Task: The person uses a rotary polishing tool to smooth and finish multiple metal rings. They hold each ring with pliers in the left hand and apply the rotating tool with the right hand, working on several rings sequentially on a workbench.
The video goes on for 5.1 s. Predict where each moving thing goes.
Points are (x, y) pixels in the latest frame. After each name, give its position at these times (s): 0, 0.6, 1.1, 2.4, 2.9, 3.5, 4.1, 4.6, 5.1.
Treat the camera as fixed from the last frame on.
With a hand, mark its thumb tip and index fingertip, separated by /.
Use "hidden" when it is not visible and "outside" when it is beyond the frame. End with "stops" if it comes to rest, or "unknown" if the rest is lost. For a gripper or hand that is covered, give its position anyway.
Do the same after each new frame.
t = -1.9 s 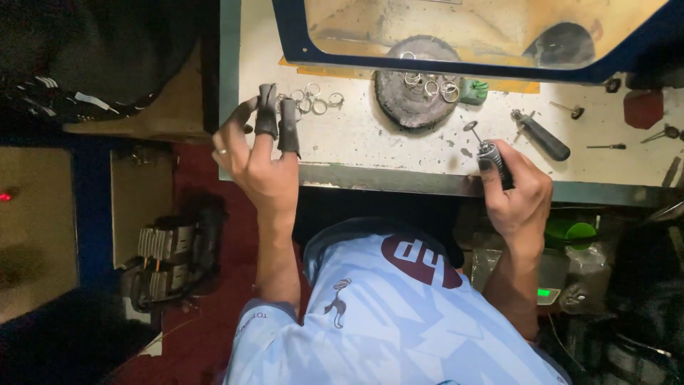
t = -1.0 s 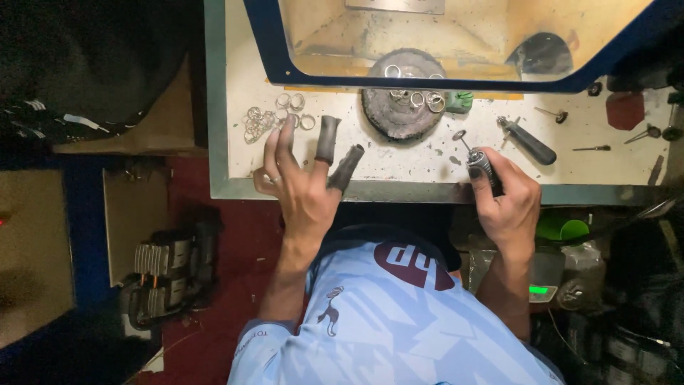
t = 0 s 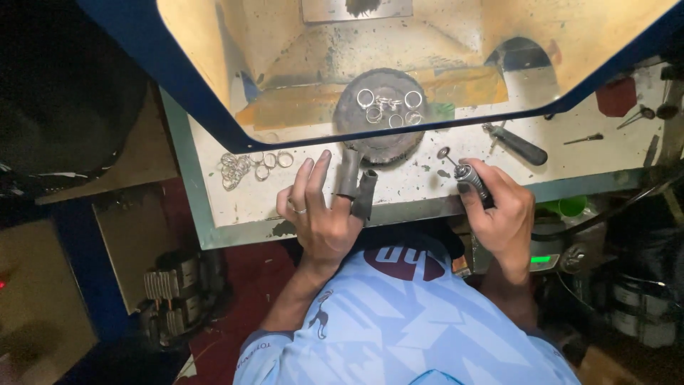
rotary polishing handpiece: (471, 183) (465, 176) (428, 130) (436, 174) (426, 169) (414, 147) (416, 153) (475, 180) (469, 149)
silver metal ring: hidden hidden hidden hidden (401, 170) (386, 178) (390, 163) hidden hidden
left hand: (360, 179)/(349, 187) (359, 190)/(349, 190) (360, 212)/(348, 200) (401, 192)/(385, 200) (394, 188)/(382, 177) (385, 216)/(371, 186) (368, 185)/(373, 176) (353, 189)/(361, 191) (358, 182)/(368, 179)
right hand: (461, 180)/(464, 160) (449, 185)/(460, 156) (421, 126)/(434, 129) (408, 183)/(424, 156) (408, 168)/(421, 156) (405, 161)/(408, 149) (402, 158)/(413, 148) (463, 182)/(482, 165) (460, 149)/(474, 139)

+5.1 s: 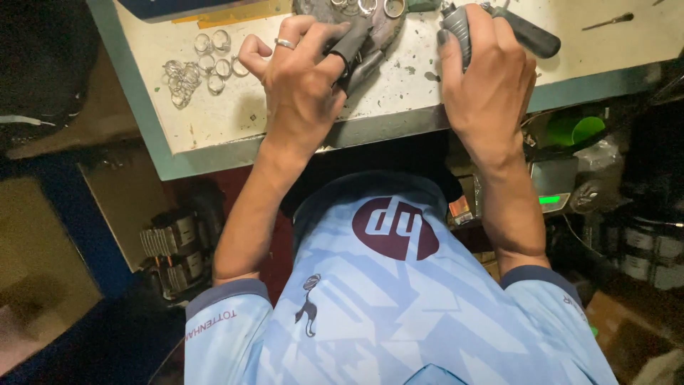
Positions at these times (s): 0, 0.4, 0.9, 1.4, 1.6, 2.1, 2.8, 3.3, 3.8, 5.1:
rotary polishing handpiece: (457, 32) (459, 27) (444, 34) (449, 29) (452, 26) (439, 30) (437, 31) (443, 56) (399, 72) (397, 71)
left hand: (324, 88)/(333, 78) (346, 61)/(341, 66) (330, 77)/(335, 65) (333, 84)/(334, 63) (334, 86)/(335, 65) (334, 83)/(334, 65) (333, 78)/(334, 64) (324, 56)/(332, 56) (352, 66)/(323, 58) (346, 59)/(329, 54)
right hand: (447, 33)/(464, 17) (454, 28)/outside (437, 38)/outside (449, 32)/outside (453, 31)/outside (439, 37)/outside (441, 32)/outside (433, 61)/(451, 35) (389, 81)/(400, 53) (392, 82)/(407, 59)

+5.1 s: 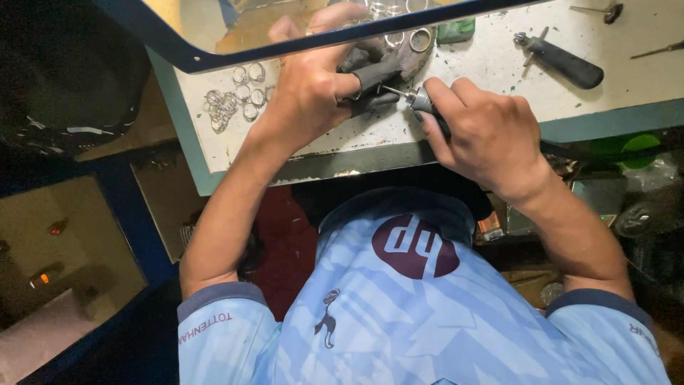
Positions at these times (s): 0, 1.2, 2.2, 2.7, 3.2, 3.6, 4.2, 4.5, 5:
rotary polishing handpiece: (426, 103) (425, 104) (428, 101) (420, 99) (426, 102) (446, 101) (427, 99) stops
left hand: (376, 93)/(359, 90) (388, 84)/(395, 72) (381, 95)/(368, 92) (376, 94)/(367, 92) (380, 98)/(366, 94) (375, 98)/(363, 96) stops
right hand: (421, 114)/(437, 91) (419, 113)/(434, 89) (421, 113)/(436, 86) (415, 112)/(426, 78) (420, 113)/(431, 81) (442, 115)/(449, 82) (423, 113)/(432, 80) stops

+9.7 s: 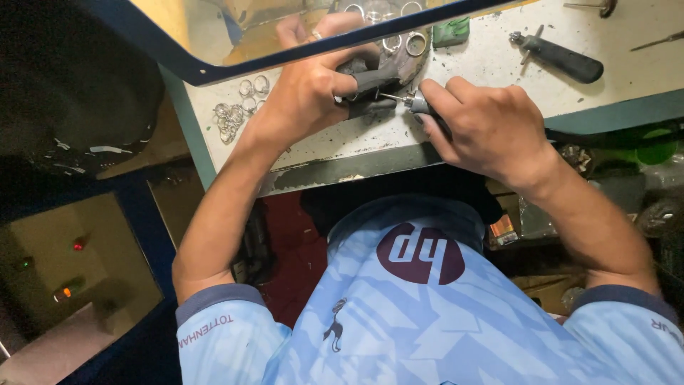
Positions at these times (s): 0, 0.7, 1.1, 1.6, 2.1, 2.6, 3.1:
left hand: (378, 105)/(362, 98) (382, 106)/(342, 103) (381, 105)/(348, 103) (382, 103)/(346, 103) (387, 104)/(356, 103) stops

